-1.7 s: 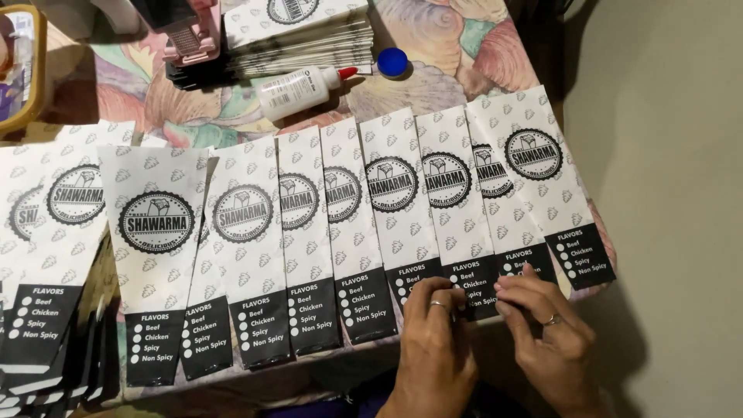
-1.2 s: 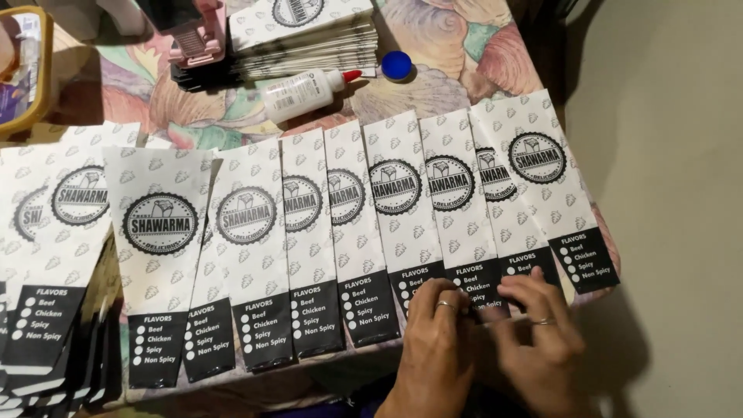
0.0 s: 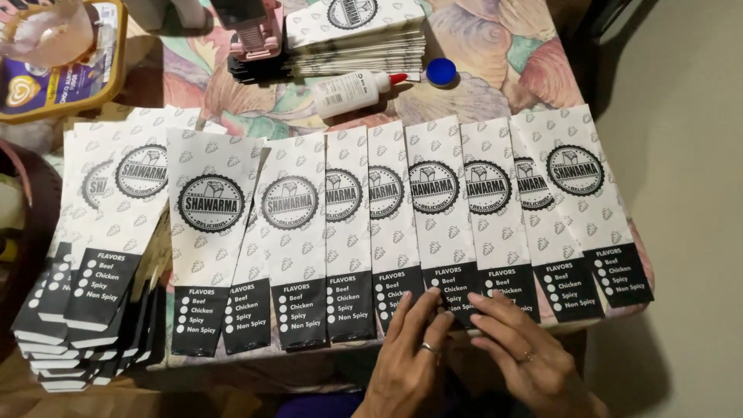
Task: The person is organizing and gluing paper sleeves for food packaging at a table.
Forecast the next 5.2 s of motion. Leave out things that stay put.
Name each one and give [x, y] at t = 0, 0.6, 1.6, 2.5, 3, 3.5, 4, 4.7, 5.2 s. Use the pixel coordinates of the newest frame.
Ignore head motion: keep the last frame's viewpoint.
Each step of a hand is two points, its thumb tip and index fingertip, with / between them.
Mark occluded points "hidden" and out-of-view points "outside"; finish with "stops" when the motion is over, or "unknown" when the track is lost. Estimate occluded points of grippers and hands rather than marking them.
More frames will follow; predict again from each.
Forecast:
left hand: [443, 337]/[447, 320] [447, 344]/[447, 334] [453, 315]/[449, 305] [454, 330]/[459, 318] [382, 350]/[396, 328] [398, 331]/[394, 329] [390, 327]/[389, 317] [384, 327]/[396, 303] [382, 346]/[382, 327]
right hand: [477, 342]/[477, 317] [489, 341]/[485, 322] [481, 309]/[478, 301] [504, 301]/[490, 298] [429, 341]/[426, 318] [437, 327]/[436, 321] [418, 320]/[425, 302] [430, 308]/[431, 298] [435, 323]/[421, 308]

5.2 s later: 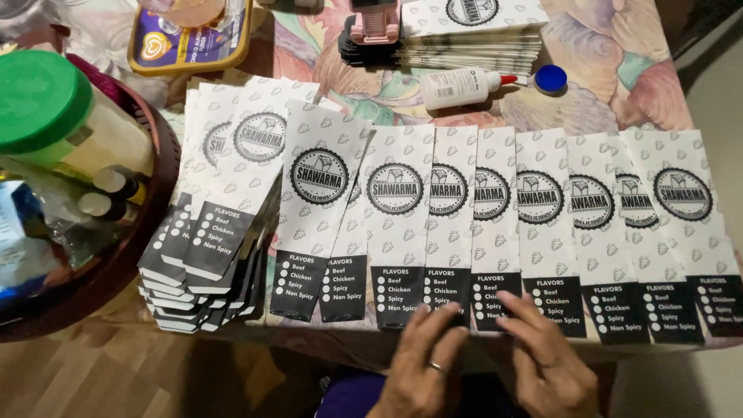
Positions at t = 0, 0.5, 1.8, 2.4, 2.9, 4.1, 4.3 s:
white and black shawarma paper sleeve: [449, 226] [450, 234] [451, 237] [446, 241] [441, 235] [417, 233] [417, 233]
left hand: [458, 347]/[459, 329] [420, 347]/[437, 326] [444, 328]/[439, 314] [425, 332]/[438, 314] [419, 352]/[419, 333] [406, 317]/[400, 315] [397, 321]/[399, 307]
right hand: [512, 332]/[502, 316] [469, 352]/[467, 323] [475, 327]/[471, 308] [463, 325]/[467, 306] [489, 323]/[475, 303] [431, 318]/[433, 303] [440, 318]/[432, 302]

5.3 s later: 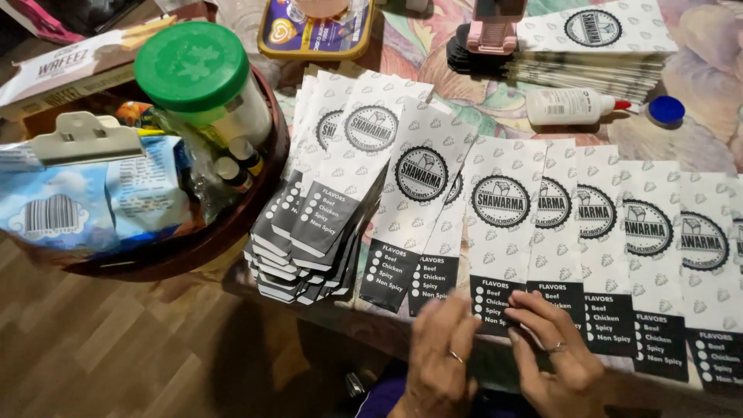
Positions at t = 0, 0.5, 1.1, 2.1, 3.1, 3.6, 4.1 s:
white and black shawarma paper sleeve: [411, 207] [411, 207] [411, 207] [411, 207] [428, 212] [440, 211] [443, 214]
white and black shawarma paper sleeve: [447, 223] [469, 226] [473, 231] [469, 233] [473, 229] [492, 227] [497, 231]
white and black shawarma paper sleeve: [500, 237] [538, 232] stops
left hand: [458, 337]/[471, 312] [503, 341]/[485, 294] [442, 335]/[446, 320] [434, 318]/[443, 301] [437, 310]/[431, 274] [465, 334]/[451, 279] [415, 324]/[425, 303]
right hand: [513, 326]/[507, 310] [546, 323]/[539, 300] [480, 348]/[483, 329] [481, 325]/[475, 309] [483, 322]/[478, 301] [512, 322]/[499, 298] [451, 336]/[454, 317]

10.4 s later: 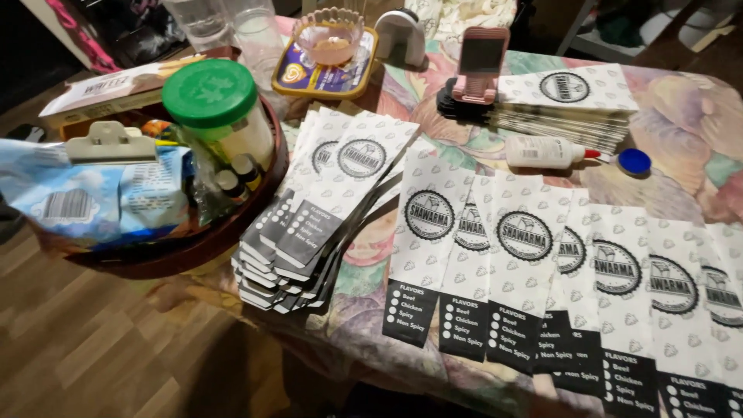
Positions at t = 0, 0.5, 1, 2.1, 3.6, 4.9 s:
white and black shawarma paper sleeve: [421, 247] [421, 247] [421, 247] [417, 240] [429, 244] [496, 230]
white and black shawarma paper sleeve: [519, 269] [519, 269] [519, 269] [519, 269] [519, 269] [535, 259]
white and black shawarma paper sleeve: hidden hidden hidden hidden outside [579, 278]

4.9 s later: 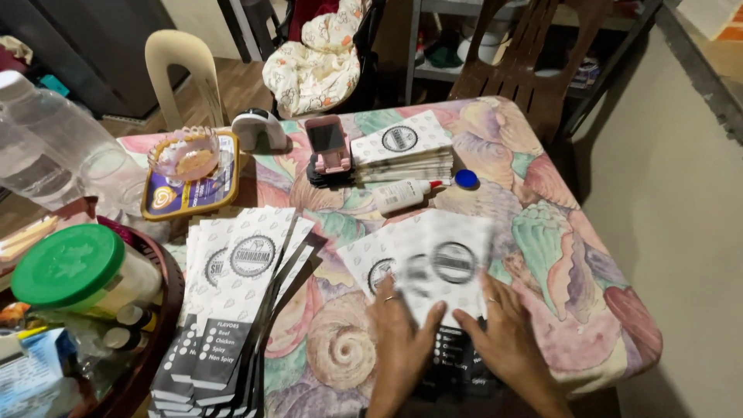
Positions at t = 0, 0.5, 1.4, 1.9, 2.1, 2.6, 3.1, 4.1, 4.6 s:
white and black shawarma paper sleeve: [381, 279] [350, 295] hidden hidden hidden hidden hidden hidden hidden
white and black shawarma paper sleeve: [418, 290] [413, 300] [372, 307] [376, 313] [386, 315] [396, 307] [388, 315] [391, 326] [420, 327]
left hand: [438, 302]/[384, 273] [409, 316]/[366, 288] [377, 312]/[328, 285] [394, 343]/[344, 316] [388, 341]/[345, 316] [398, 336]/[358, 317] [400, 334]/[360, 316] [378, 333]/[366, 306] [359, 350]/[353, 339]
right hand: [460, 312]/[487, 266] [460, 310]/[485, 268] [402, 319]/[421, 271] [398, 326]/[418, 280] [395, 326]/[410, 299] [421, 320]/[426, 258] [404, 337]/[411, 295] [508, 287]/[476, 291] [518, 317]/[500, 299]

